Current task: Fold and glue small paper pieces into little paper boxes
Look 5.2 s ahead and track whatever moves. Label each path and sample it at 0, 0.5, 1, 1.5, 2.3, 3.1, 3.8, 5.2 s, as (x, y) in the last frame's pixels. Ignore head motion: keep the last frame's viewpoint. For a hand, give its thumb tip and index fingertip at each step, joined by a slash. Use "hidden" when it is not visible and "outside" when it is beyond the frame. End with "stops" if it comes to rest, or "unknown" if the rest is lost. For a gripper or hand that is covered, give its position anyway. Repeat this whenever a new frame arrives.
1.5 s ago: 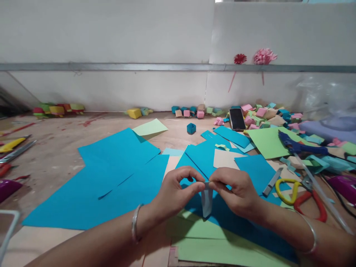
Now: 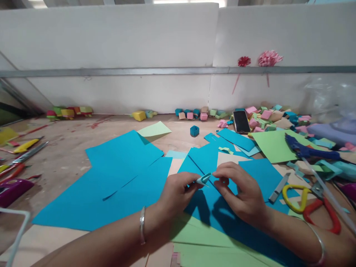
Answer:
light blue folded paper piece: (204, 179) (206, 180) (204, 178) (208, 181) (208, 182) (205, 187) (207, 190) (208, 180)
left hand: (200, 184)/(203, 189) (198, 184)/(201, 187) (194, 179)/(190, 188) (195, 180)/(195, 187) (201, 187)/(201, 195) (211, 205)/(207, 208) (209, 209)/(203, 211) (206, 193)/(205, 193)
right hand: (219, 183)/(213, 178) (221, 181)/(215, 184) (217, 181)/(209, 180) (219, 184)/(216, 187) (211, 190)/(211, 172) (209, 187)/(210, 182) (218, 173)/(214, 175) (219, 171)/(219, 178)

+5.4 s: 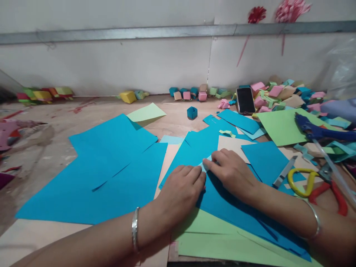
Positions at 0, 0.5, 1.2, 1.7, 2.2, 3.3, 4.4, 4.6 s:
light blue folded paper piece: (203, 168) (206, 167) (208, 166) (212, 165) (209, 166) (203, 167) (196, 172) (196, 174)
left hand: (204, 184)/(204, 178) (205, 185)/(208, 183) (207, 182)/(206, 175) (209, 184)/(206, 178) (208, 183)/(204, 180) (190, 162)/(196, 153) (200, 178)/(198, 155) (202, 179)/(200, 155)
right hand: (212, 164)/(209, 165) (218, 161)/(215, 161) (219, 170)/(218, 172) (227, 174)/(226, 179) (224, 166)/(222, 169) (215, 159)/(214, 154) (213, 182)/(210, 184) (214, 183)/(211, 186)

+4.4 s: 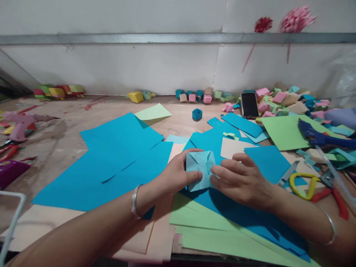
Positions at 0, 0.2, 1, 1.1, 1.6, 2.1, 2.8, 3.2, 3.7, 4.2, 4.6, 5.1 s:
left hand: (205, 176)/(203, 154) (206, 177)/(204, 154) (198, 168)/(199, 174) (200, 172)/(198, 176) (199, 176)/(195, 181) (199, 172)/(192, 176) (199, 177)/(193, 172) (199, 169)/(196, 170) (195, 167)/(192, 171) (195, 169)/(190, 164) (196, 171)/(193, 161) (196, 165)/(199, 160)
right hand: (217, 180)/(214, 182) (217, 181)/(214, 184) (213, 177)/(208, 170) (212, 181)/(208, 171) (213, 174)/(213, 177) (209, 169)/(214, 175) (212, 170)/(212, 175) (211, 166)/(211, 168) (210, 165)/(215, 166) (209, 166)/(212, 160) (209, 166)/(207, 151) (208, 166)/(208, 161)

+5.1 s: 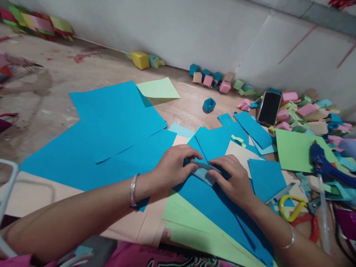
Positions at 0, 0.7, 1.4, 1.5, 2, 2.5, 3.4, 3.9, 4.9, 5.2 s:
light blue folded paper piece: (204, 173) (205, 173) (211, 170) (211, 169) (206, 166) (208, 170) (207, 171) (205, 162) (197, 164) (195, 170)
left hand: (197, 167)/(201, 162) (199, 172)/(197, 172) (198, 165)/(203, 167) (196, 164)/(203, 167) (196, 161)/(200, 161) (202, 165)/(202, 164) (203, 172)/(206, 170) (213, 172)/(212, 171) (197, 170)/(199, 171) (195, 172)/(192, 182)
right hand: (209, 171)/(209, 164) (212, 173)/(211, 170) (219, 172)/(216, 168) (220, 172)/(217, 168) (221, 173)/(214, 175) (220, 169)/(212, 161) (211, 177)/(210, 173) (204, 173)/(204, 175) (205, 164)/(201, 165) (203, 164)/(199, 165)

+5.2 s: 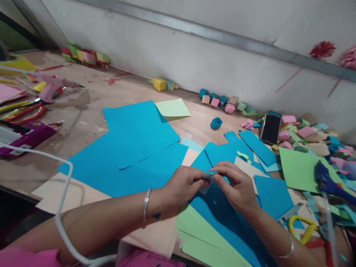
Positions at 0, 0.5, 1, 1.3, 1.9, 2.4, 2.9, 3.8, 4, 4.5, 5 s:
light blue folded paper piece: (207, 180) (202, 181) (201, 179) (202, 181) (202, 188) (203, 194) (203, 196) (210, 180) (208, 185) (205, 177) (206, 178)
left hand: (207, 183)/(204, 192) (210, 170)/(204, 176) (208, 175)/(202, 177) (208, 178)/(204, 180) (211, 188)/(204, 187) (213, 192)/(204, 192) (213, 195)/(204, 195) (207, 175)/(207, 181) (207, 180)/(209, 181) (206, 175)/(209, 177) (212, 173)/(212, 184)
right hand: (215, 175)/(211, 175) (215, 175)/(213, 166) (217, 177)/(209, 179) (217, 174)/(212, 170) (216, 178)/(210, 178) (219, 183)/(215, 185) (219, 185)/(217, 189) (221, 169)/(220, 172) (218, 173)/(216, 176) (217, 177)/(217, 179) (218, 172)/(221, 178)

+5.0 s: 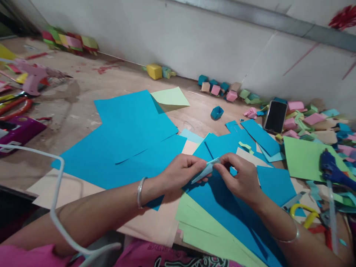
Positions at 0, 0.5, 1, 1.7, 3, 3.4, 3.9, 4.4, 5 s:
light blue folded paper piece: (205, 171) (211, 163) (206, 171) (207, 167) (209, 186) (208, 177) (209, 185) (207, 180) (205, 170)
left hand: (211, 166)/(212, 177) (209, 169)/(211, 174) (210, 175)/(209, 174) (207, 167)/(207, 173) (210, 168)/(208, 171) (205, 160)/(204, 162) (208, 167)/(204, 175) (207, 163)/(203, 168) (206, 160)/(201, 165)
right hand: (218, 164)/(221, 170) (220, 162)/(222, 163) (217, 165)/(215, 164) (215, 166)/(213, 167) (213, 168)/(214, 177) (210, 165)/(214, 179) (206, 172)/(218, 187) (206, 172)/(221, 185) (209, 167)/(214, 183)

